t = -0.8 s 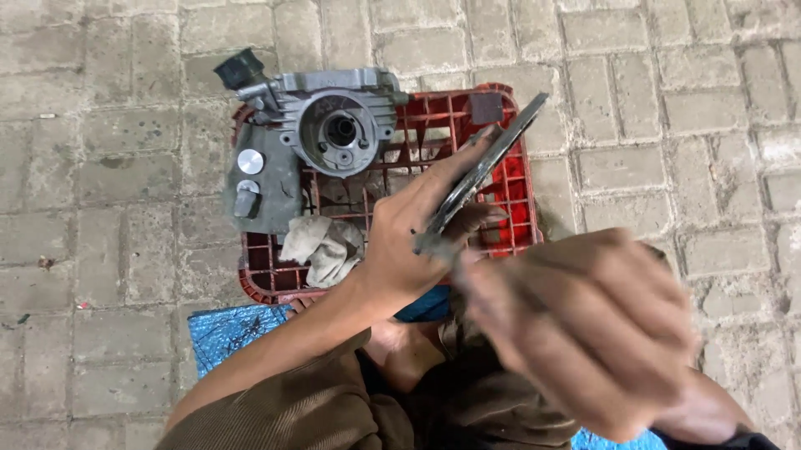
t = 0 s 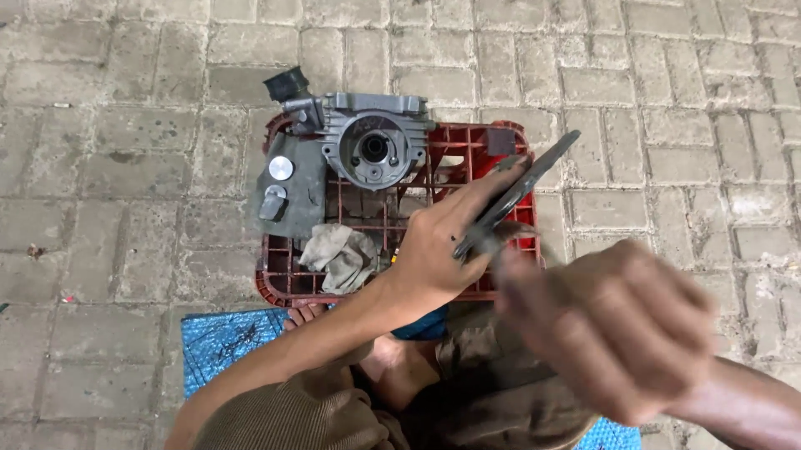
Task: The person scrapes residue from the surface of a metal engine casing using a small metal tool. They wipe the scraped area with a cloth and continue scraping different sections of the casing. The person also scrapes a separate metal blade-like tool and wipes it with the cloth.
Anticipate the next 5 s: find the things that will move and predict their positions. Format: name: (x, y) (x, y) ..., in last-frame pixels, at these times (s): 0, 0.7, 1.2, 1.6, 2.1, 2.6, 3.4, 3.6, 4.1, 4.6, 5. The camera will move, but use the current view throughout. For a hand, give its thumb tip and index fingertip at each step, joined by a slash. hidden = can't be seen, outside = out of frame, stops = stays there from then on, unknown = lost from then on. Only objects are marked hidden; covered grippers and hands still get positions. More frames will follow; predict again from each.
ribbed metal engine cover: (517, 191) (512, 191) (519, 185) (478, 162) (472, 157) (470, 179) (461, 177) (462, 177) (458, 177) (458, 199) (455, 228)
small flat scraper blade: (486, 243) (475, 253) (544, 218) (529, 218) (523, 220) (510, 222) (507, 224) (507, 224) (506, 226) (561, 231) (566, 211)
left hand: (497, 242)/(516, 167) (520, 254)/(512, 167) (471, 240)/(501, 157) (413, 176)/(426, 146) (432, 125)/(430, 126) (401, 131)/(409, 157) (402, 139)/(409, 149) (403, 135)/(406, 145) (399, 121)/(395, 149) (354, 156)/(358, 183) (355, 159)/(371, 148)
right hand: (525, 279)/(519, 282) (509, 265)/(526, 288) (550, 222)/(551, 219) (533, 230)/(535, 226) (522, 231)/(526, 225) (512, 234)/(518, 231) (509, 239)/(514, 234) (510, 240)/(515, 235) (509, 240)/(513, 236) (563, 240)/(566, 238) (567, 221)/(567, 221)

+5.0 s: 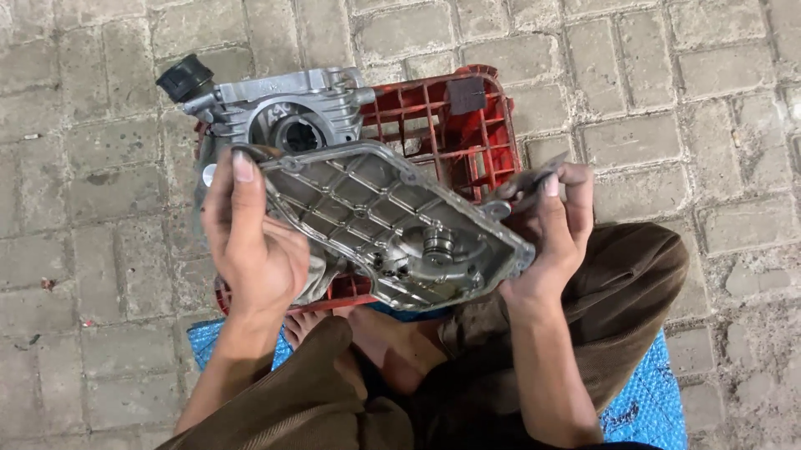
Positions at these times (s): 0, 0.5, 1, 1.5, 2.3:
ribbed metal engine cover: (394, 225) (392, 219) (403, 243) (402, 262) (399, 257)
small flat scraper blade: (546, 170) (437, 131) (443, 168) (423, 203) (444, 234)
left hand: (246, 169)/(262, 151) (261, 119)/(284, 107) (298, 144)/(319, 165) (295, 158)/(315, 158) (290, 155)/(311, 142)
right hand: (548, 184)/(548, 182) (445, 120)/(454, 103) (451, 161)/(469, 143) (438, 196)/(455, 177) (457, 218)/(472, 210)

